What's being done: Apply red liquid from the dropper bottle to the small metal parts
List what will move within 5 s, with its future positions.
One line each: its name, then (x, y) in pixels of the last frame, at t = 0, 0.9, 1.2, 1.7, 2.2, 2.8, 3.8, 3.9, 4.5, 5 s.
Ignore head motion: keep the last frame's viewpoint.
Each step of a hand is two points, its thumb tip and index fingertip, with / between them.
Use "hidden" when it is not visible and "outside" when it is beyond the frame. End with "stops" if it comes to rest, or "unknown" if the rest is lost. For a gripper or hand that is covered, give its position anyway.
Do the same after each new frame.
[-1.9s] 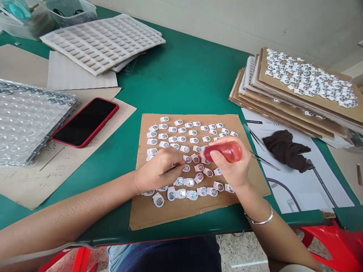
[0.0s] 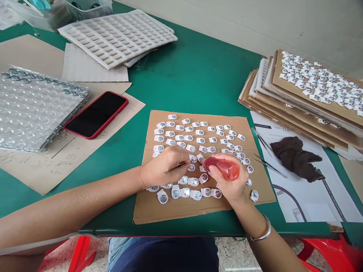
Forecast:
red dropper bottle: (223, 168) (223, 168) (235, 166) (224, 163) (222, 163) (221, 165) (219, 166) (219, 166) (217, 169) (247, 158)
metal tweezers: (176, 168) (179, 164) (185, 146) (181, 142) stops
left hand: (186, 165)/(186, 173) (186, 163)/(188, 169) (190, 157)/(190, 160) (191, 156)/(190, 157) stops
right hand: (210, 167)/(217, 157) (211, 166)/(216, 158) (231, 163)/(230, 156) (214, 161)/(217, 155) (212, 162)/(216, 156) (211, 164)/(215, 157) (208, 166)/(213, 156) (207, 166)/(213, 157) (205, 170)/(212, 158) (256, 153)/(241, 150)

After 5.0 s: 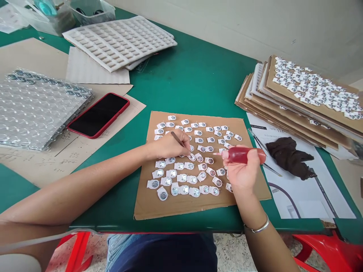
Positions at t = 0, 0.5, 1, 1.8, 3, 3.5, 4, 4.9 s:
red dropper bottle: (243, 156) (248, 153) (255, 142) (240, 147) (209, 155) (220, 150) (237, 150) (260, 150)
metal tweezers: (179, 141) (180, 145) (173, 175) (175, 177) (177, 203) (172, 198) (165, 160) (166, 159)
left hand: (191, 155)/(188, 155) (195, 155)/(194, 156) (186, 172)/(187, 176) (185, 173)/(187, 179) (188, 184)/(184, 190) (186, 182)/(182, 189) (177, 156)/(179, 157) (175, 159)/(178, 161)
right hand: (251, 150)/(237, 149) (262, 148)/(244, 146) (261, 135)/(244, 135) (245, 139)/(236, 140) (197, 155)/(203, 151) (219, 144)/(216, 145) unknown

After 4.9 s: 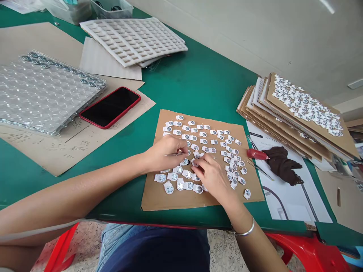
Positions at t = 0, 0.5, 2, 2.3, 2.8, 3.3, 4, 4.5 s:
metal tweezers: (176, 154) (176, 158) (174, 142) (166, 154) (166, 154) (185, 150) (181, 148) (163, 151)
left hand: (184, 155)/(187, 157) (182, 161)/(180, 166) (190, 140)/(181, 152) (187, 160)/(181, 162) (183, 160)/(179, 164) (194, 160)/(195, 158) (186, 150)/(185, 152) (181, 159)/(186, 159)
right hand: (196, 166)/(193, 164) (192, 166)/(189, 163) (194, 162)/(189, 165) (192, 163)/(191, 166) (196, 162)/(191, 167) (201, 158)/(200, 159) (195, 168)/(194, 173) (200, 164)/(196, 167)

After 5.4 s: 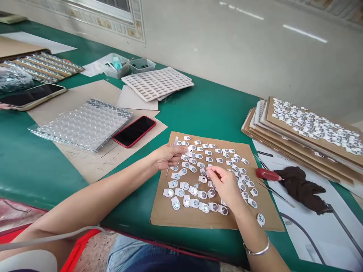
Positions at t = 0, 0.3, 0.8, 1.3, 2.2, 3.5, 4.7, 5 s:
metal tweezers: (174, 150) (173, 150) (172, 153) (171, 153) (171, 150) (189, 175) (173, 178) (173, 178)
left hand: (189, 150)/(183, 151) (189, 150)/(182, 151) (187, 148)/(182, 149) (188, 149)/(181, 150) (188, 148)/(183, 149) (191, 175)/(194, 177) (188, 190)/(189, 193) (187, 193)/(189, 196)
right hand: (210, 170)/(206, 170) (212, 170)/(205, 168) (200, 185)/(193, 178) (198, 187)/(190, 174) (200, 183)/(191, 172) (312, 177)/(299, 181) (203, 187)/(204, 191) (204, 187)/(205, 192)

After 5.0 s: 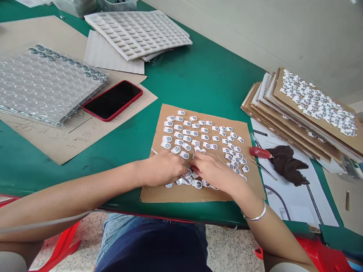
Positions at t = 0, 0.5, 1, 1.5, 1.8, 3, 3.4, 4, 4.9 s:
metal tweezers: (163, 157) (159, 151) (161, 151) (166, 151) (167, 151) (157, 134) (98, 82) (85, 82) (162, 148)
left hand: (179, 172)/(180, 175) (177, 160)/(179, 166) (178, 162)/(177, 166) (183, 161)/(184, 163) (192, 172)/(193, 157) (186, 139)/(187, 129) (107, 65)/(122, 77) (82, 64)/(94, 62) (179, 156)/(186, 157)
right hand: (196, 165)/(197, 170) (201, 164)/(202, 169) (206, 156)/(206, 161) (205, 156)/(206, 162) (205, 156)/(207, 162) (204, 157)/(204, 163) stops

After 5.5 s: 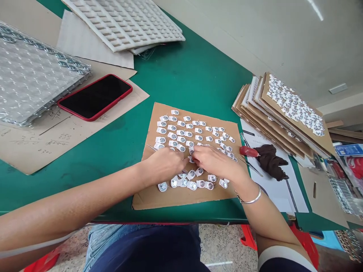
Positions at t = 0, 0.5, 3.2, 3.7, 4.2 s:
red dropper bottle: (249, 152) (249, 152) hidden hidden (291, 147)
metal tweezers: (161, 153) (136, 100) (115, 104) (114, 103) (158, 112)
left hand: (181, 163)/(186, 160) (146, 108)/(156, 104) (130, 107)/(129, 108) (130, 107)/(130, 107) (178, 129)/(175, 123)
right hand: (199, 158)/(201, 165) (227, 152)/(218, 149) unknown

